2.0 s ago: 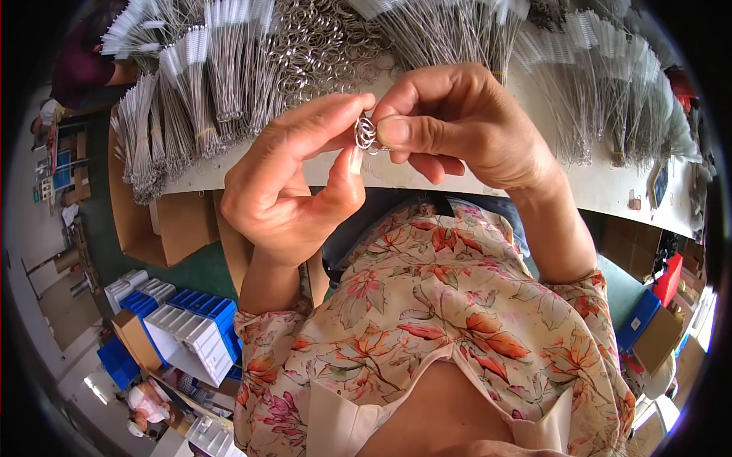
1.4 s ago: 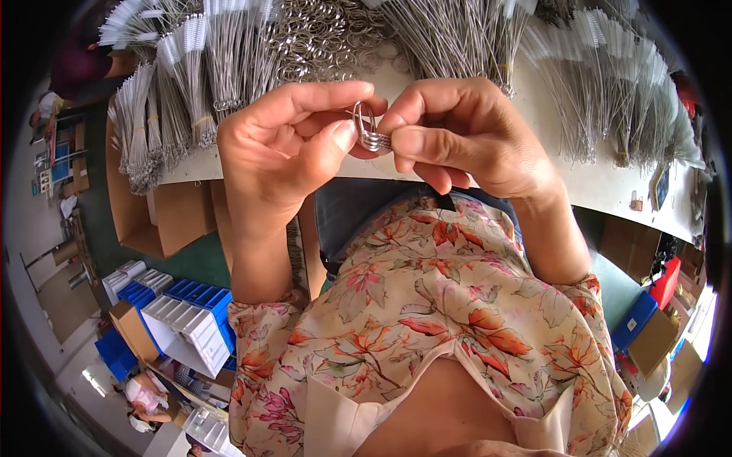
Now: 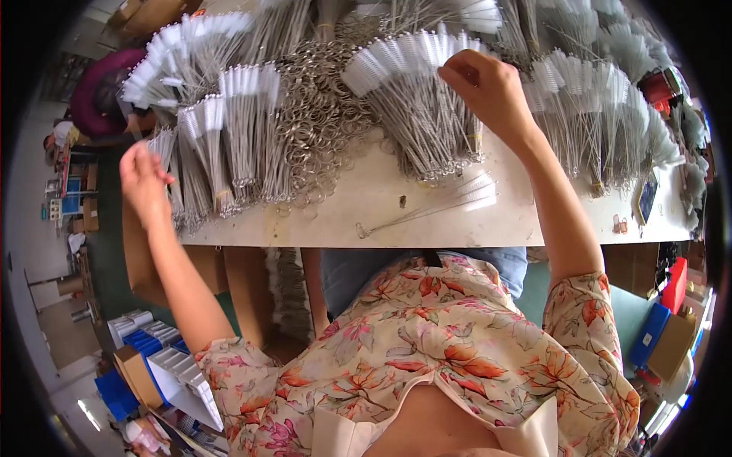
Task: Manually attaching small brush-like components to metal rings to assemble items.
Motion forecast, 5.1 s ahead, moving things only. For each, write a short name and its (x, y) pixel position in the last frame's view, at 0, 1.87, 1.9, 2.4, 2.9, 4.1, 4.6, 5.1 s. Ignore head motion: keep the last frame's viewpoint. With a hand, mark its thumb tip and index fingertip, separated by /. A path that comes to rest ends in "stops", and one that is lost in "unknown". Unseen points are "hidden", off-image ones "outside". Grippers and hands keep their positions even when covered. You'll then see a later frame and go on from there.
metal split ring: (361, 231) (361, 231) (361, 231) (361, 231) hidden hidden hidden (367, 210)
bunch of white wire brushes: (440, 205) (440, 205) (440, 205) (440, 205) (440, 205) (440, 205) (463, 191) (380, 219)
bunch of white wire brushes: hidden (662, 121) (667, 140) (670, 154) (522, 50) (444, 228) (486, 212) (437, 222)
thin white wire brushes: hidden (220, 162) (222, 160) (234, 149) (445, 16) hidden hidden hidden
left hand: (144, 148)/(148, 144) (248, 180)/(269, 168) (249, 181)/(268, 170) (263, 173)/(282, 167) (492, 116)/(491, 86) (441, 245)/(435, 220) (362, 212)/(357, 215) (356, 216)/(366, 202)
right hand: (451, 69)/(454, 66) (662, 129)/(660, 138) (658, 137)/(658, 148) (651, 153)/(652, 155) (505, 101)/(485, 84) (447, 224)/(445, 237) (402, 233)/(399, 230) (401, 243)/(396, 236)

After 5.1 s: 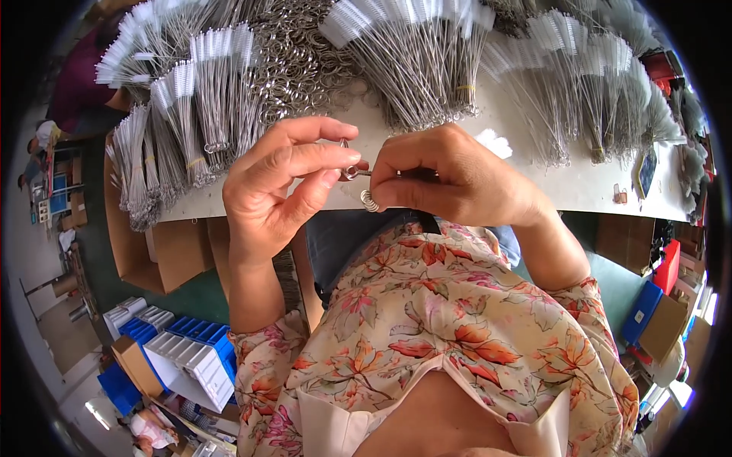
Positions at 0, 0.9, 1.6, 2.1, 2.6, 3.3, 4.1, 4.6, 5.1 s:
metal split ring: (345, 158) (358, 124) (341, 123) (314, 141) (193, 215) hidden hidden hidden hidden
bunch of white wire brushes: (364, 173) (403, 172) (368, 180) (350, 198) (224, 253) hidden hidden hidden hidden
bunch of white wire brushes: (429, 174) (375, 125) (360, 123) (331, 147) hidden hidden hidden hidden hidden
left hand: (335, 168)/(345, 150) (343, 125)/(341, 85) (327, 108)/(336, 92) (295, 132)/(311, 127) (165, 216)/(183, 204) (257, 193)/(253, 185) (185, 22)/(179, 15) outside outside
right hand: (388, 197)/(381, 191) (379, 118)/(379, 118) (373, 129)/(367, 126) (347, 154)/(340, 143) (340, 177)/(342, 169) (361, 188)/(364, 186) (424, 122)/(419, 119) outside unknown

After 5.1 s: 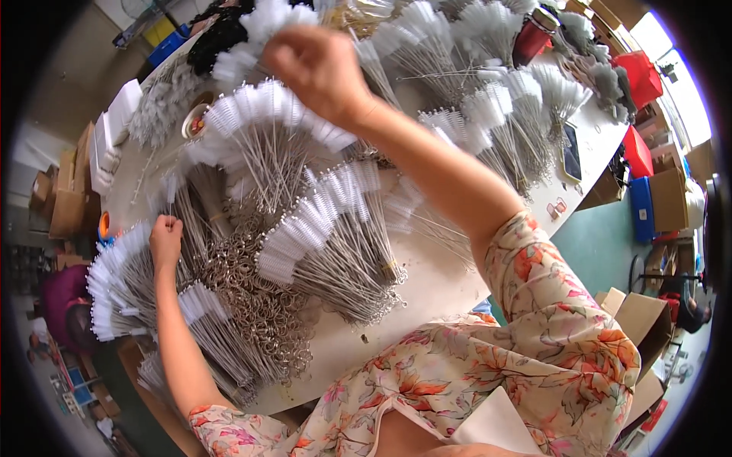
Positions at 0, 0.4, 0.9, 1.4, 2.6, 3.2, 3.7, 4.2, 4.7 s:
thin white wire brushes: (158, 208) (143, 209) (156, 208) (137, 242) (255, 345) (376, 383) hidden hidden hidden
bunch of white wire brushes: (265, 40) (441, 19) (399, 31) (347, 52) (323, 4) (421, 364) (496, 241) (431, 355) (454, 323)
left hand: (178, 222)/(175, 226) (160, 230)/(162, 236) (172, 225)/(174, 228) (153, 281)/(155, 267) (282, 370)/(289, 359) (396, 330)/(392, 335) (427, 331)/(423, 321) (414, 355)/(408, 353) (320, 311)/(314, 311)
right hand: (276, 56)/(273, 55) (451, 33)/(454, 33) (438, 0)/(440, 1) (367, 72)/(373, 62) (331, 20)/(332, 25) (409, 297)/(385, 297) (459, 278)/(456, 277) (439, 351)/(443, 352) (416, 325)/(411, 324)

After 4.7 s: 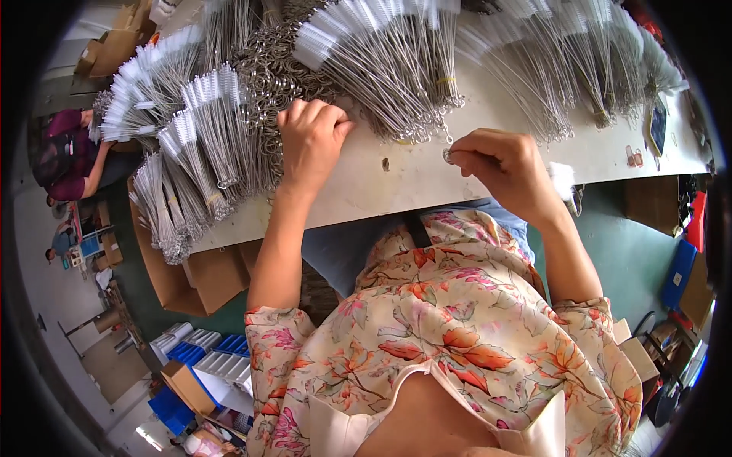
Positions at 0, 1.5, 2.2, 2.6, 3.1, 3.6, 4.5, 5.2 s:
bunch of white wire brushes: (515, 169) (326, 132) (423, 152) (418, 160) stops
metal split ring: hidden (326, 133) (332, 176) (336, 197) stops
bunch of white wire brushes: hidden hidden hidden hidden outside (488, 43) (335, 12) (360, 16)
left hand: (350, 120)/(343, 117) (301, 154)/(281, 117) (287, 127)/(281, 94) (232, 124)/(228, 129) (231, 115)/(228, 119) (218, 133)/(223, 141) (313, 169)/(328, 158) (347, 171)/(362, 169)
right hand: (463, 159)/(457, 155) (309, 132)/(312, 139) (336, 166)/(338, 159) (378, 91)/(370, 87) (414, 5)/(407, 4) (503, 60)/(505, 53) (314, 38)/(325, 81) (333, 62)/(339, 94)

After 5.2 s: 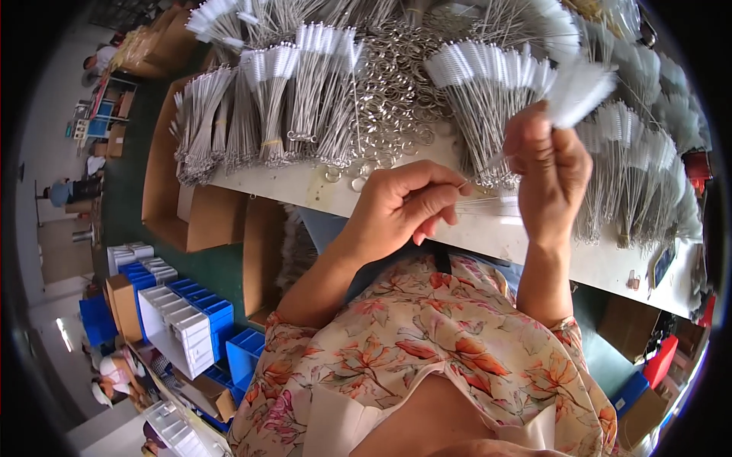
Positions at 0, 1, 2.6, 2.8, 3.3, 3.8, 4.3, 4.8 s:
bunch of white wire brushes: (566, 103) (670, 180) (690, 210) (693, 214) (638, 129) (506, 221) (469, 203) (627, 275)
left hand: (452, 190)/(462, 195) (215, 112)/(216, 113) (299, 95)/(311, 103) (308, 91)/(323, 99) (531, 129)/(538, 117) (527, 196)/(544, 189) (484, 263)/(504, 163) (395, 198)/(383, 192)
right hand: (537, 118)/(505, 134) (662, 187)/(662, 185) (683, 207)/(683, 209) (688, 205)/(690, 208) (638, 124)/(615, 99) (561, 146)/(533, 136) (480, 206)/(470, 209) (571, 244)/(566, 244)

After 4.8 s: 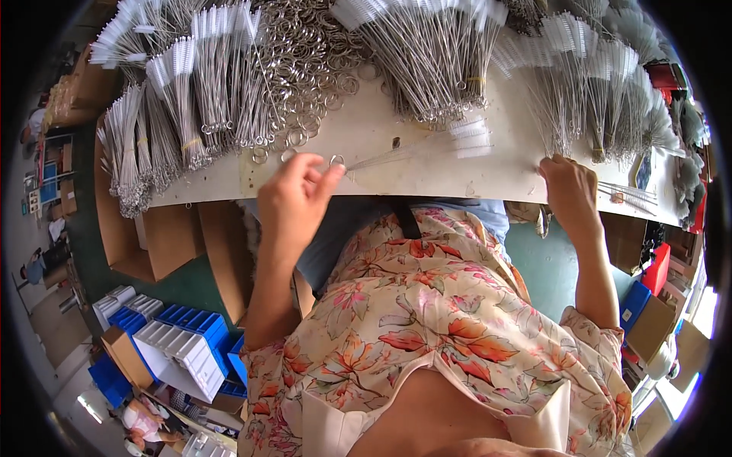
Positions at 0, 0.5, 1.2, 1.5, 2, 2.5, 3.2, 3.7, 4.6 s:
bunch of white wire brushes: (426, 147) (353, 166) (398, 159) (388, 169) (330, 161) (279, 200) (226, 230) hidden hidden
metal split ring: (337, 163) (339, 165) (352, 119) (350, 118) (305, 121) (199, 162) (134, 267) (184, 263) hidden
bunch of white wire brushes: (612, 192) (438, 170) (365, 120) (364, 121) (336, 130) (265, 169) (203, 236) hidden hidden
left hand: (330, 164)/(315, 162) (323, 162)/(328, 143) (321, 127)/(315, 74) (326, 104)/(327, 70) (282, 110)/(295, 89) (174, 161)/(213, 140) (122, 259)/(129, 240) (177, 270)/(190, 246) (235, 226)/(237, 222)
right hand: (541, 169)/(536, 169) (377, 184)/(371, 177) (377, 131)/(370, 116) (377, 121)/(373, 107) (356, 136)/(345, 119) (266, 175)/(267, 156) (209, 243)/(202, 221) (187, 231)/(195, 245) (366, 163)/(359, 167)

